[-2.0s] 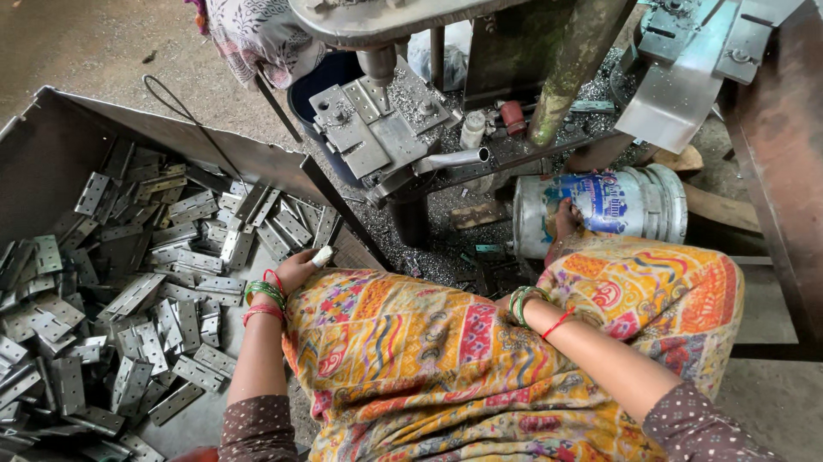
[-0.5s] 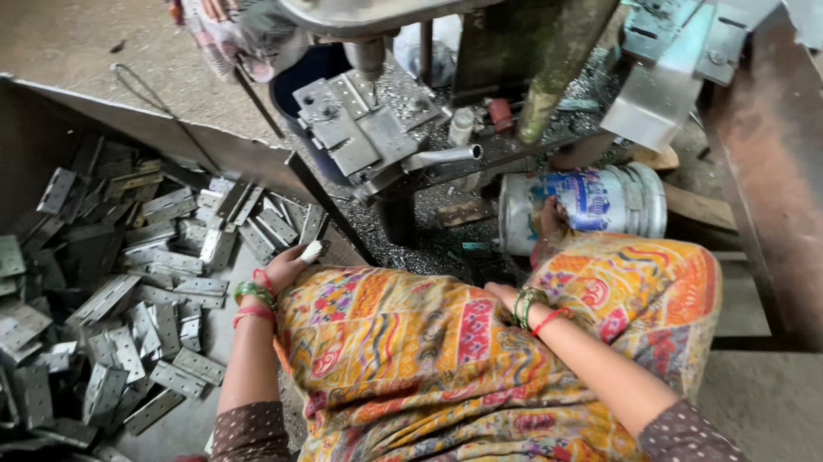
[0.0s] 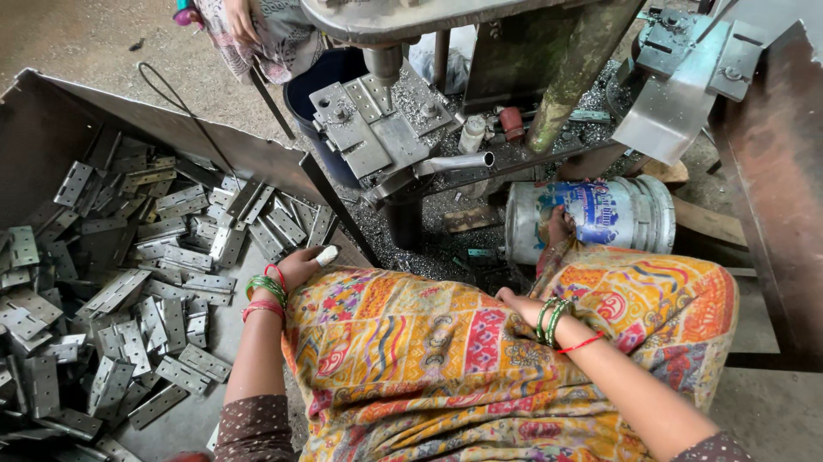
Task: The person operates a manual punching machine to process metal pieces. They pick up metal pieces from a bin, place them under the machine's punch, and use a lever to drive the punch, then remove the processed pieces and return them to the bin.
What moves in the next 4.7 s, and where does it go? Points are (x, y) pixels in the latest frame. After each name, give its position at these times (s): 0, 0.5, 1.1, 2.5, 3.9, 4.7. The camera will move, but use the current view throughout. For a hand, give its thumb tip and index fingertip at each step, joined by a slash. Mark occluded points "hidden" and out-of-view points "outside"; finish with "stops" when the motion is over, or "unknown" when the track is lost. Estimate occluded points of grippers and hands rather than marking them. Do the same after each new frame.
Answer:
steel hinge: hidden hidden hidden hidden (236, 226) (339, 220)
left hand: (322, 261)/(325, 248) (319, 261)/(324, 248) (324, 258)/(329, 246) (306, 259)/(302, 239) (260, 231)/(260, 213) (340, 246)/(329, 228)
right hand: (500, 295)/(495, 306) (492, 300)/(479, 302) (496, 310)/(483, 302) (470, 316)/(479, 312) (463, 324)/(472, 326) (455, 224)/(460, 219)

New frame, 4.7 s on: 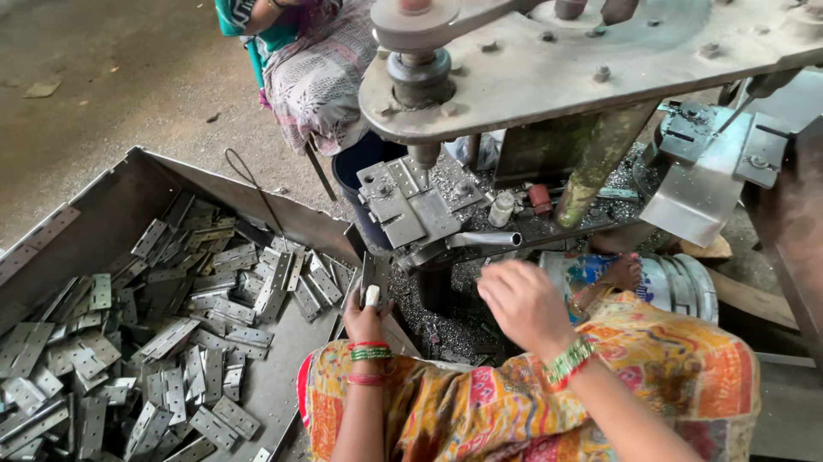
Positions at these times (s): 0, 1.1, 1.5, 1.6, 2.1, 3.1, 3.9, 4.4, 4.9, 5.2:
metal machine lever: (481, 239) (481, 272) (483, 282) (481, 276) (483, 289) (484, 285) (482, 269) (485, 270) (485, 273) (479, 268)
steel hinge: (374, 275) (417, 199) (420, 203) (419, 195) (419, 201) (411, 187) (419, 191) (427, 198) (435, 216) (426, 199)
left hand: (374, 299)/(365, 282) (447, 231)/(433, 228) (439, 223)/(431, 223) (438, 221)/(428, 220) (440, 225)/(433, 227) (423, 208)/(420, 211) (433, 224)/(430, 222) (432, 218)/(430, 208) (441, 245)/(423, 225) (445, 222)/(431, 219)
right hand: (482, 292)/(486, 287) (500, 291)/(518, 289) (499, 298)/(512, 296) (498, 297)/(512, 294) (499, 303)/(508, 294) (498, 303)/(504, 288) (498, 271)/(512, 269) (501, 258)/(512, 253) (500, 260)/(510, 260) (495, 270)/(508, 268)

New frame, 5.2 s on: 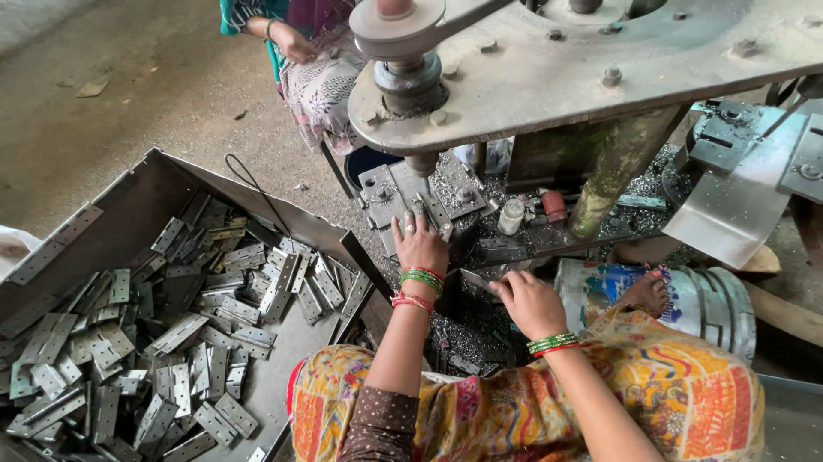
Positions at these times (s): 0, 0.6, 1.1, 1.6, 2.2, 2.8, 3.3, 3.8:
steel hinge: (422, 210) (414, 206) (411, 196) (410, 190) (410, 181) stops
steel hinge: hidden hidden hidden hidden hidden (286, 255) (307, 249) (434, 228)
left hand: (443, 234)/(430, 229) (437, 228)/(428, 221) (426, 220)/(422, 217) (431, 215)/(423, 217) (323, 248)/(306, 242) (300, 273)/(294, 264) (308, 264)/(292, 247) (457, 250)/(436, 233)
right hand: (493, 287)/(509, 284) (499, 316)/(514, 313) (497, 312)/(515, 308) (498, 313)/(515, 310) (505, 289)/(515, 282) (506, 285)/(516, 282) (499, 289)/(511, 289) (499, 294)/(512, 290)

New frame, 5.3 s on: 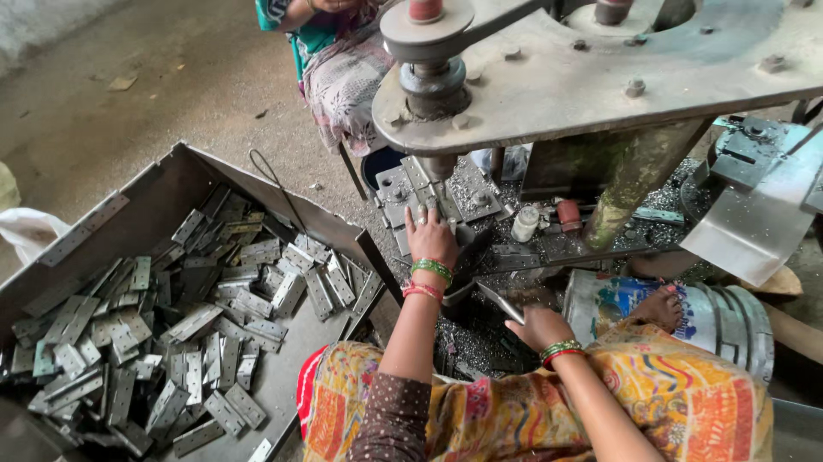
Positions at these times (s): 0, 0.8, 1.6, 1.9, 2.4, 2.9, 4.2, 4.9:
steel hinge: (432, 205) (422, 193) (451, 244) (434, 220) (440, 229) (436, 216) (423, 196) (424, 190)
left hand: (446, 233)/(442, 227) (434, 225)/(434, 226) (455, 259)/(451, 249) (442, 236)/(442, 228) (440, 251)/(420, 227) (447, 238)/(437, 218) (443, 228)/(435, 220) (435, 222)/(435, 216)
right hand: (506, 324)/(521, 320) (503, 312)/(521, 304) (509, 277)/(519, 278) (508, 276)/(520, 279) (509, 277)/(519, 281) (503, 299)/(523, 306) (502, 322)/(519, 314) (505, 315)/(523, 304)

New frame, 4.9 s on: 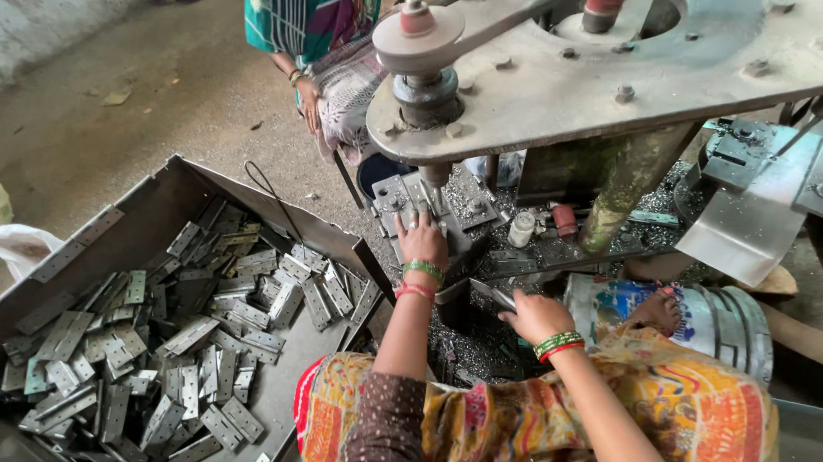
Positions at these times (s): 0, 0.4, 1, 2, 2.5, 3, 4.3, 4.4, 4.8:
metal machine lever: (492, 295) (496, 306) (502, 296) (488, 299) (487, 299) (492, 308) (494, 306) (496, 312) (494, 302)
steel hinge: (316, 303) (316, 303) (321, 287) (393, 243) (430, 233) (428, 220) (418, 207) (415, 206) (438, 229)
left hand: (434, 229)/(434, 223) (429, 235)/(430, 225) (329, 294)/(321, 292) (389, 260)/(382, 233) (451, 250)/(438, 240) (445, 247)/(438, 236) (432, 227)/(432, 228) (429, 223)/(430, 224) (452, 259)/(445, 251)
right hand: (505, 321)/(522, 310) (503, 326)/(520, 312) (518, 289)/(527, 289) (506, 298)/(515, 297) (503, 300)/(512, 299) (499, 333)/(515, 325) (505, 329)/(526, 325) (502, 330)/(521, 321) (510, 296)/(520, 294)

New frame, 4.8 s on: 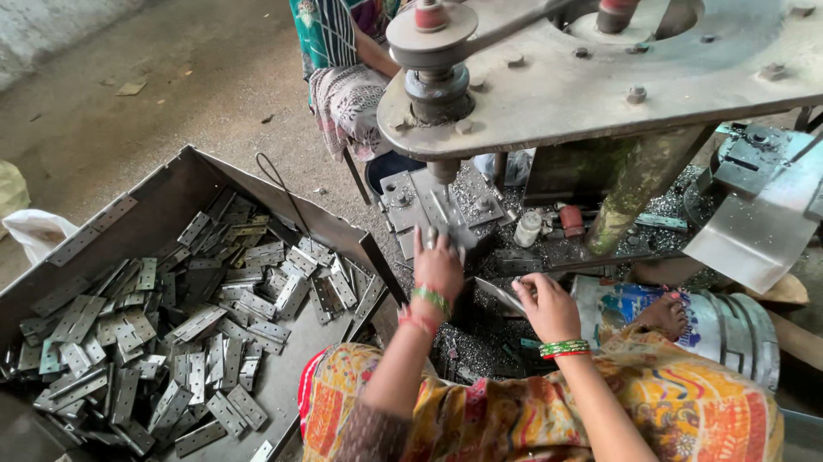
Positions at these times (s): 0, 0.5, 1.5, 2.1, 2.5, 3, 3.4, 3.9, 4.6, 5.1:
steel hinge: (446, 221) (445, 233) (435, 235) (438, 212) (433, 207) (433, 204) (432, 201) (427, 190) (430, 185) (430, 185)
steel hinge: hidden hidden hidden hidden hidden hidden hidden hidden (324, 277) (408, 224)
left hand: (459, 251)/(452, 243) (457, 258)/(452, 242) (440, 260)/(423, 234) (452, 238)/(442, 221) (450, 233)/(441, 225) (442, 229)/(440, 229) (445, 224)/(442, 222) (438, 228)/(438, 214) (323, 285)/(321, 286) (413, 262)/(412, 239)
right hand: (516, 289)/(525, 288) (516, 281)/(527, 282) (515, 282)/(526, 286) (502, 316)/(522, 303) (504, 316)/(526, 313) (505, 318)/(525, 313) (507, 317)/(525, 311) (506, 318)/(524, 308) (515, 290)/(524, 290) (510, 292)/(521, 292)

